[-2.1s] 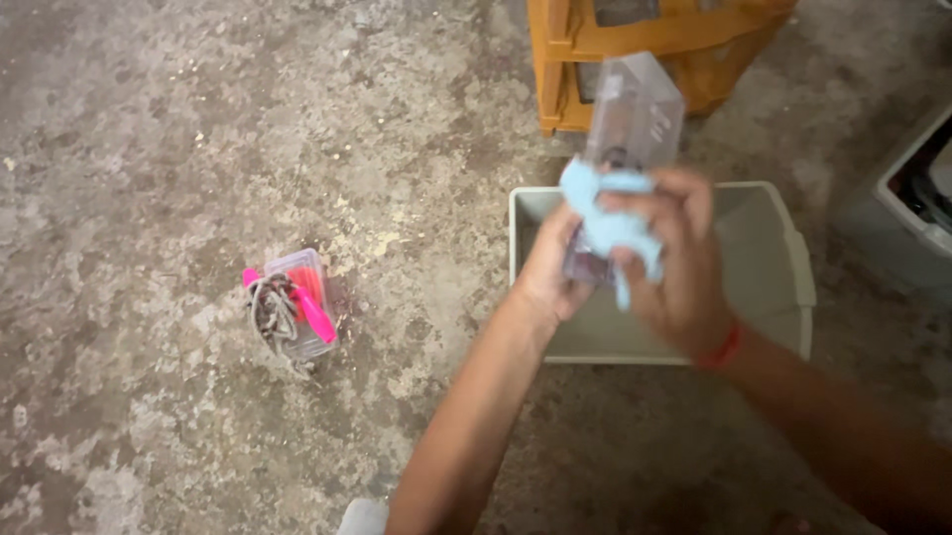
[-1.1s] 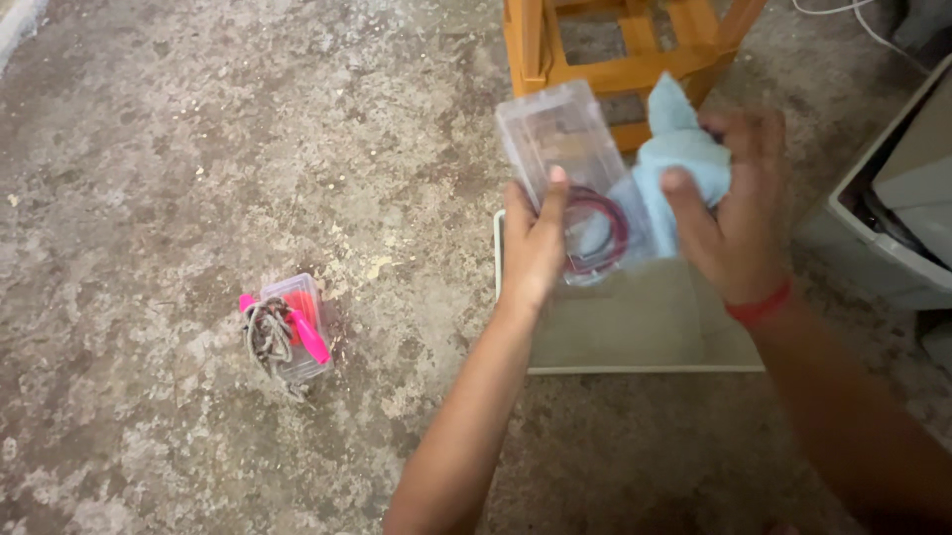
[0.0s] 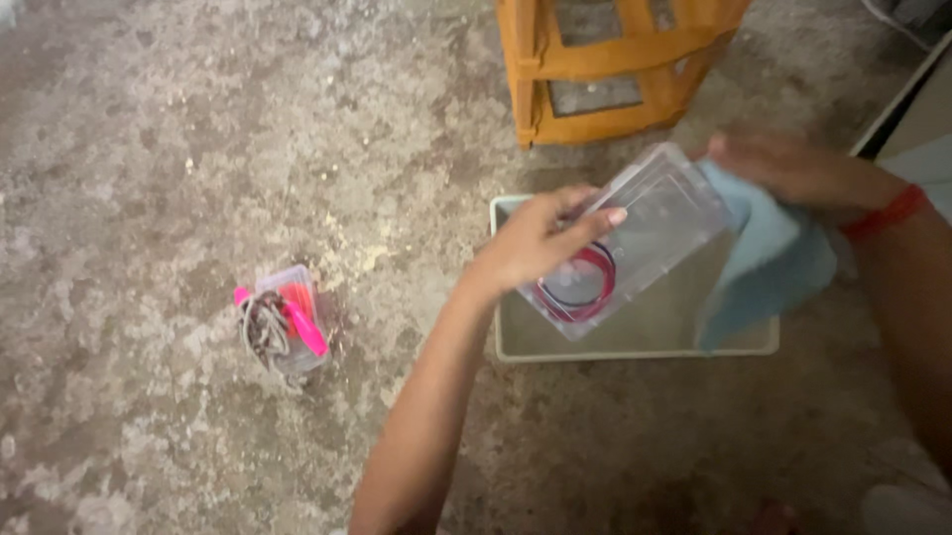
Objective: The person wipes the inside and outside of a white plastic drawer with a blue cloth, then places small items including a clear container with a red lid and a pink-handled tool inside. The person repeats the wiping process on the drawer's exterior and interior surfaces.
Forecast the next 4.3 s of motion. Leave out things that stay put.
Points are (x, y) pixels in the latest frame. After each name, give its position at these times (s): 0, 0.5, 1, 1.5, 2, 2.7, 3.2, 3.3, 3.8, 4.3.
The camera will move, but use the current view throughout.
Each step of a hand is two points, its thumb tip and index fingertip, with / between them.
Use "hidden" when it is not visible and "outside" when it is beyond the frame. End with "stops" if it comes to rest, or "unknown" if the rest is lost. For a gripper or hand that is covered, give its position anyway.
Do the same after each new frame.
light blue cloth: (766, 260) (718, 315) (641, 292) (613, 256) (596, 209) (584, 250) (593, 271) (627, 270) (650, 177) (618, 184)
clear case with red rings: (625, 241) (596, 248) (554, 237) (511, 235) (511, 235) (511, 235) (511, 235) (511, 235) hidden hidden
clear case with orange-red disc: (292, 318) (292, 318) (292, 318) (277, 298) (391, 116) (552, 132) (600, 120) (632, 116) (597, 129) (567, 129)
left hand: (618, 220)/(611, 221) (530, 189)/(516, 185) (388, 255)/(349, 249) (326, 309)/(247, 325) (431, 167)/(415, 161) (540, 152)/(577, 138) (568, 127)/(581, 98) (591, 141)/(555, 102) (546, 143)/(544, 130) (526, 152)/(531, 138)
right hand: (715, 150)/(696, 167) (659, 239)/(654, 255) (615, 236)/(623, 232) (586, 209)/(592, 209) (619, 152)/(626, 131) (593, 228)/(599, 200) (626, 214)/(642, 156) (639, 184)/(665, 134) (593, 232)/(576, 194) (581, 241)/(570, 213)

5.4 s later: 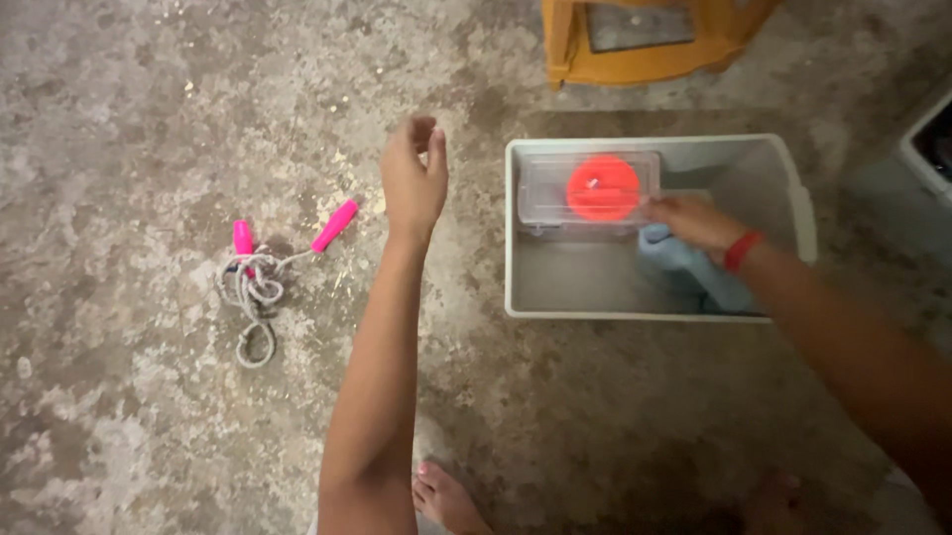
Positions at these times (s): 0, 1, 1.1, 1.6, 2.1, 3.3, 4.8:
light blue cloth: (692, 267) (839, 203) (856, 196) (904, 204) stops
jump rope with pink handles: (259, 279) (272, 257) (284, 249) (472, 32) outside (764, 211) (764, 211)
white plastic drawer: (657, 229) (657, 229) (657, 229) (657, 229) (657, 229) (656, 214) (757, 137)
left hand: (439, 132)/(430, 123) (302, 277)/(250, 251) (303, 259)/(270, 240) (463, 51)/outside (894, 69)/outside (524, 199)/(513, 186) (649, 129)/(641, 85)
right hand: (648, 203)/(641, 215) (506, 371)/(518, 364) (645, 271)/(661, 252) (748, 215)/(812, 7) (827, 186)/(851, 74) (783, 205)/(769, 188) (778, 229)/(771, 229)

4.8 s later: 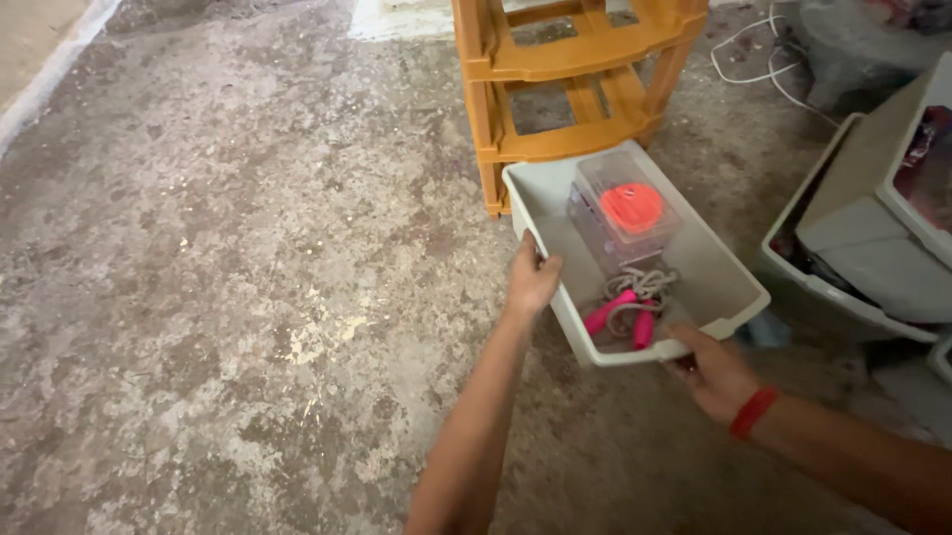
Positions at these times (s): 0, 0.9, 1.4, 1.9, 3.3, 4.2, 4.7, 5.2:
white plastic drawer: (631, 256) (628, 262) (613, 228) (585, 177) (554, 145) stops
white plastic drawer: (890, 201) (890, 201) (890, 201) (890, 201) (890, 201) outside (841, 221) (592, 313)
left hand: (556, 256)/(545, 225) (554, 247)/(521, 208) (530, 163)/(539, 128) (529, 161)/(541, 123) (737, 263)/(767, 197) (889, 336)/(939, 277) (762, 258)/(802, 202) (535, 287)/(539, 251)
right hand: (679, 327)/(675, 327) (686, 348)/(681, 351) (671, 305)/(668, 296) (608, 248)/(600, 253) (800, 197)/(822, 145) (901, 238)/(923, 211) (903, 390)/(872, 341) (704, 373)/(686, 372)

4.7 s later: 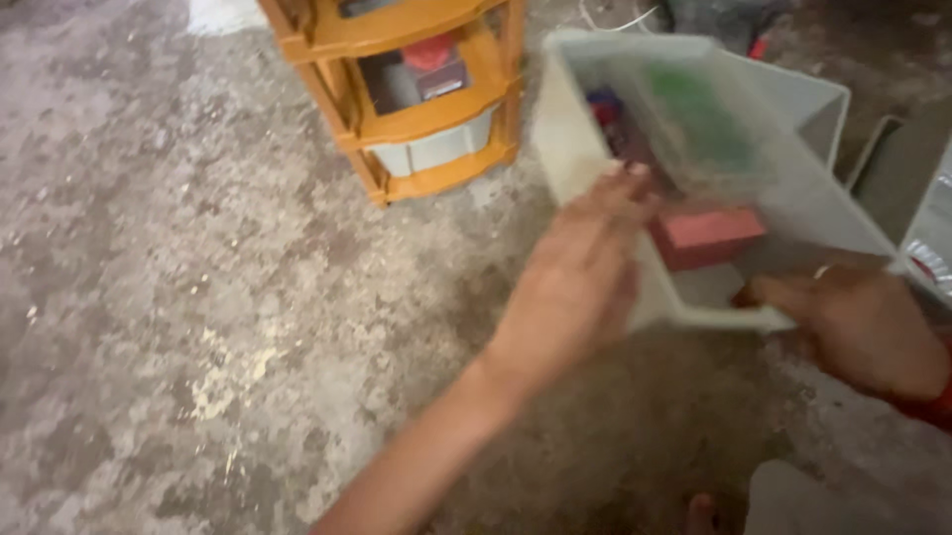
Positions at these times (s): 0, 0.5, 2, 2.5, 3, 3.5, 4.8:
light blue cloth: (638, 265) (638, 265) (638, 265) (638, 265) (638, 265) (638, 265) (619, 256)
white plastic drawer: (707, 186) (493, 316) (480, 299) stops
clear container of green items stacked on a pink box: (687, 126) (687, 126) (441, 291) (455, 280) (278, 286) (231, 416) (249, 401)
blue and red snack packet: (605, 116) (605, 116) (605, 116) (605, 116) (605, 116) (605, 116) (393, 264)
left hand: (618, 261)/(642, 197) (428, 300)/(425, 261) (431, 281)/(392, 289) (430, 264)/(382, 272) (225, 260)/(211, 277) (190, 413)/(188, 423) (378, 275)/(365, 262)
right hand: (784, 345)/(751, 302) (613, 354)/(594, 356) (497, 276)/(499, 287) (516, 277)/(510, 272) (371, 279)/(367, 274) (290, 408)/(328, 380) (625, 300)/(617, 241)

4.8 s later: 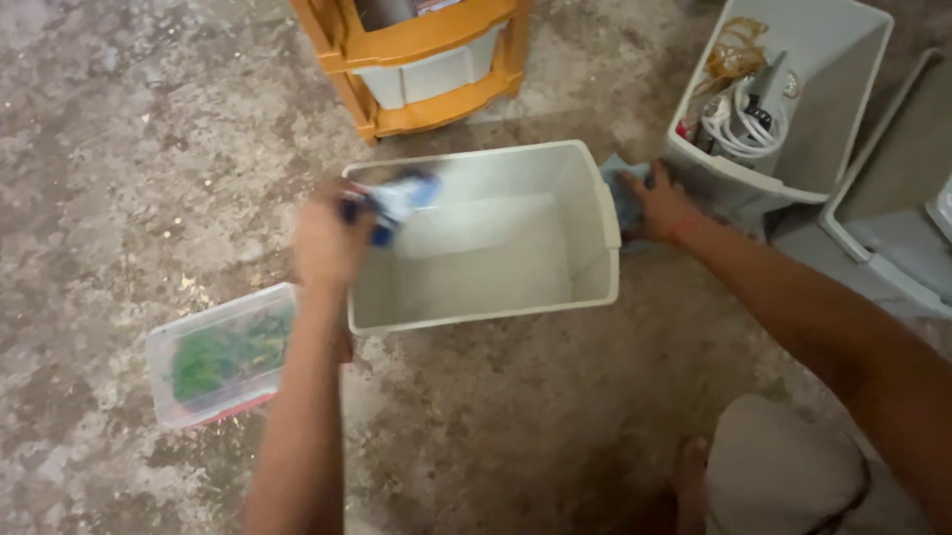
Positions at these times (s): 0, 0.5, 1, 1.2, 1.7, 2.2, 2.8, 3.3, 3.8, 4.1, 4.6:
light blue cloth: (625, 193) (619, 180) (638, 169) (640, 136) (641, 143) (561, 150) (377, 281) (601, 138) (433, 242) (590, 140) (383, 274)
white plastic drawer: (483, 235) (483, 235) (483, 235) (471, 233) (521, 232) (503, 239) (518, 218) (515, 228) stops
blue and red snack packet: (390, 202) (251, 211) (234, 272) stops
left hand: (368, 218)/(352, 204) (231, 219)/(218, 216) (426, 294)/(403, 256) (436, 312)/(441, 297) (468, 202)/(450, 201) (358, 221)/(383, 254) (333, 237)/(378, 252) (341, 234)/(376, 262) (342, 231)/(373, 262) (341, 234)/(379, 247) (340, 237)/(375, 258)
right hand: (626, 241)/(620, 178) (627, 213)/(619, 186) (651, 147)/(643, 135) (669, 103)/(656, 98) (696, 95)/(652, 84) (594, 148)/(576, 124) (389, 296)/(380, 278) (605, 147)/(603, 137) (440, 251)/(436, 242) (591, 139)/(592, 134) (392, 280)/(390, 270)

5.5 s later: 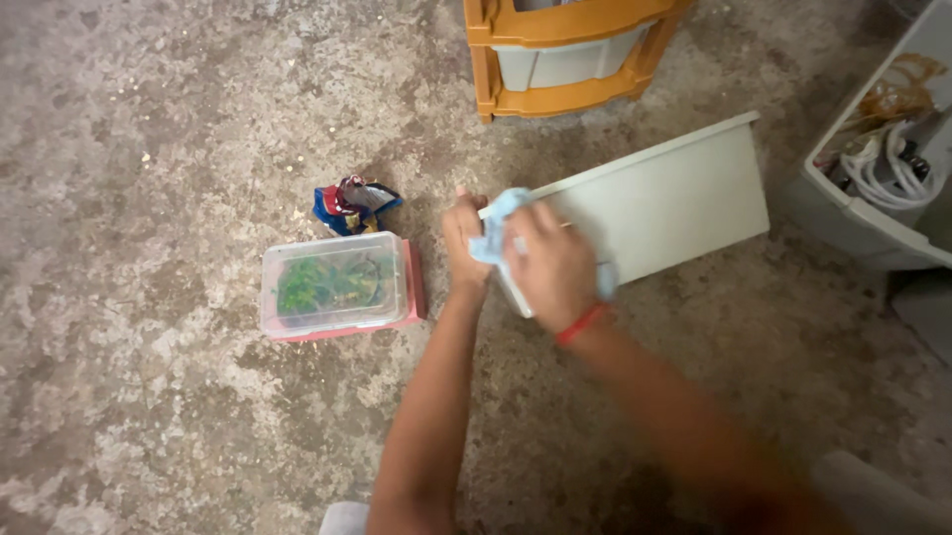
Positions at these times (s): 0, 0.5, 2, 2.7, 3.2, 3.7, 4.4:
light blue cloth: (509, 230) (661, 178) (747, 136) (603, 196) (607, 196) (671, 172) (513, 229)
left hand: (460, 193)/(477, 224) (454, 195)/(475, 228) (456, 195)/(480, 206) (458, 195)/(479, 215) (457, 198)/(483, 220) (459, 193)/(480, 203) (465, 200)/(480, 209)
right hand: (515, 236)/(517, 231) (658, 173)/(662, 170) (752, 136)/(754, 131) (597, 202)/(600, 193) (602, 202)/(608, 192) (674, 163)/(680, 159) (526, 233)/(524, 228)

